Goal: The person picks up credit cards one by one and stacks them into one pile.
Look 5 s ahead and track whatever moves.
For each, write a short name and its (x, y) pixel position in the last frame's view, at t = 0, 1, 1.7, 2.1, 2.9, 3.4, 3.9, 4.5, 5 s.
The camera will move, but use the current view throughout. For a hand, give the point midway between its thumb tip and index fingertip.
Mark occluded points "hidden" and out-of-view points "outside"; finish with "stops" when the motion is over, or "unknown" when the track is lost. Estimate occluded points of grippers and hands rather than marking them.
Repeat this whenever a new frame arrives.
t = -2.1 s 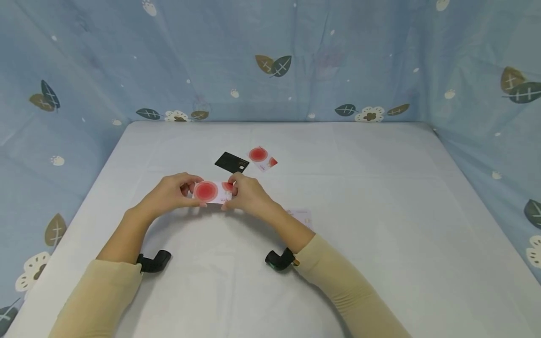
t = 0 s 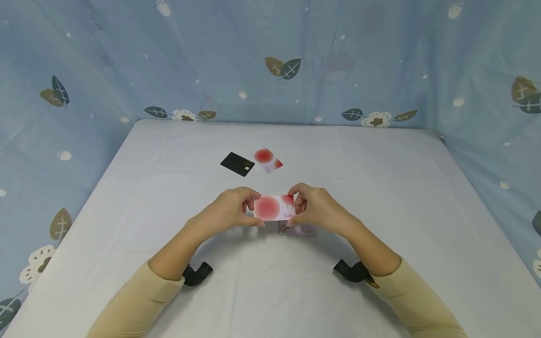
white card with red circle: (275, 207) (295, 217) (299, 222) stops
left hand: (259, 214) (281, 220) (285, 227) (286, 228) (284, 227) (285, 227) (284, 227) (284, 226) (283, 220)
right hand: (286, 213) (306, 222) (311, 228) (312, 229) (311, 228) (311, 229) (311, 228) (312, 228) (312, 220)

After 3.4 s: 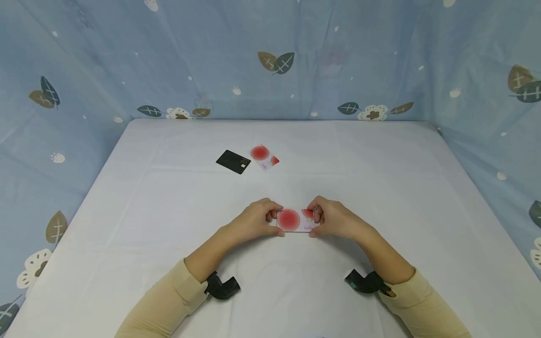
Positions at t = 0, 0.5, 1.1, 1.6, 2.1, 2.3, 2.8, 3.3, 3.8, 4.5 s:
left hand: (281, 224) (281, 224) (281, 224) (279, 217) (270, 200) (266, 195) (252, 183) (238, 174) (228, 166) (224, 158)
right hand: (308, 225) (308, 224) (309, 225) (309, 217) (297, 205) (292, 200) (274, 189) (259, 177) (251, 174) (238, 167)

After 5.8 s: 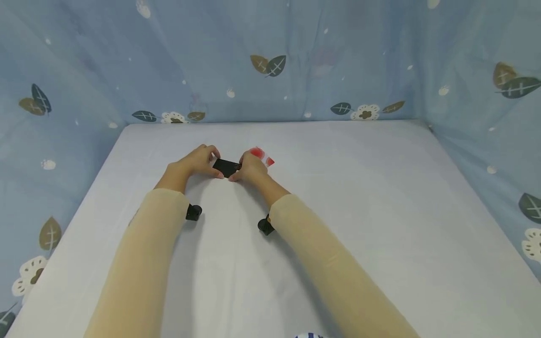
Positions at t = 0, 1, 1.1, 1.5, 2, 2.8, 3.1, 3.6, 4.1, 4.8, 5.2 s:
black credit card: (227, 168) (224, 171) (223, 171) (225, 169) (231, 169) (248, 176) (256, 181) (270, 190) (282, 202) (290, 211) (293, 216)
left hand: (217, 166) (215, 169) (213, 170) (214, 171) (219, 174) (235, 184) (243, 188) (257, 198) (269, 209) (278, 219) (279, 225)
right hand: (232, 172) (230, 175) (229, 175) (231, 172) (238, 171) (258, 179) (266, 184) (280, 195) (293, 206) (302, 216) (303, 221)

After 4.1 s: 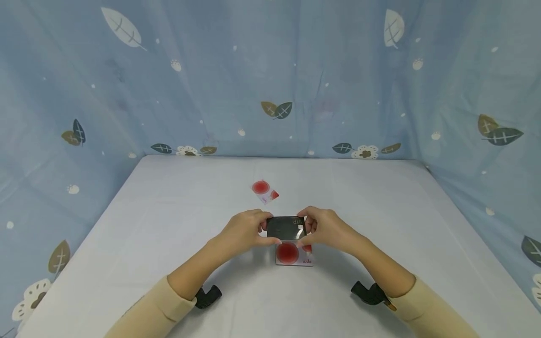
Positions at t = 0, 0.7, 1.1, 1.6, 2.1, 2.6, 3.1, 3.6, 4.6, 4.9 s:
black credit card: (286, 228) (294, 237) (296, 243) (295, 248) stops
left hand: (273, 235) (282, 245) (282, 252) (282, 256) (280, 257) (280, 257) (280, 257) (277, 248) (267, 210) (261, 203)
right hand: (296, 234) (304, 244) (305, 249) (306, 254) (305, 256) (306, 257) (307, 257) (308, 242) (306, 206) (305, 195)

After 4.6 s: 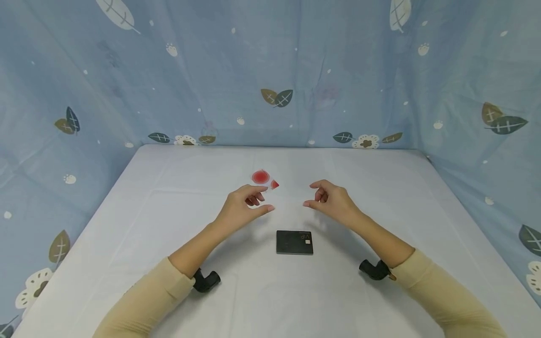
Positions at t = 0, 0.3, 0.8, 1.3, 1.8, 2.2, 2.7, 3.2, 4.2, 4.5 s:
left hand: (268, 201) (261, 194) (254, 178) (251, 168) (250, 173) (255, 180) (256, 182) stops
right hand: (306, 197) (306, 186) (300, 180) (286, 177) (274, 177) (268, 184) (266, 187) (271, 188) stops

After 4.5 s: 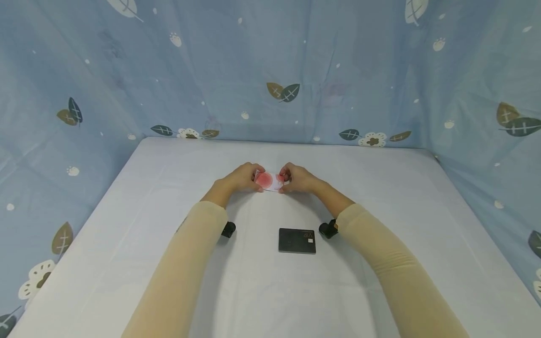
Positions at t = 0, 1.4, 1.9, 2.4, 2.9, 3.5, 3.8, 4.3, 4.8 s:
white card with red circle: (270, 182) (274, 179) (279, 181) (283, 188) (287, 199) (293, 214) (295, 221) (301, 225) (300, 229)
left hand: (261, 182) (264, 182) (266, 185) (269, 192) (273, 204) (278, 220) (281, 225) (288, 231) (288, 234)
right hand: (278, 184) (281, 182) (285, 185) (290, 192) (295, 203) (302, 219) (304, 225) (310, 230) (311, 235)

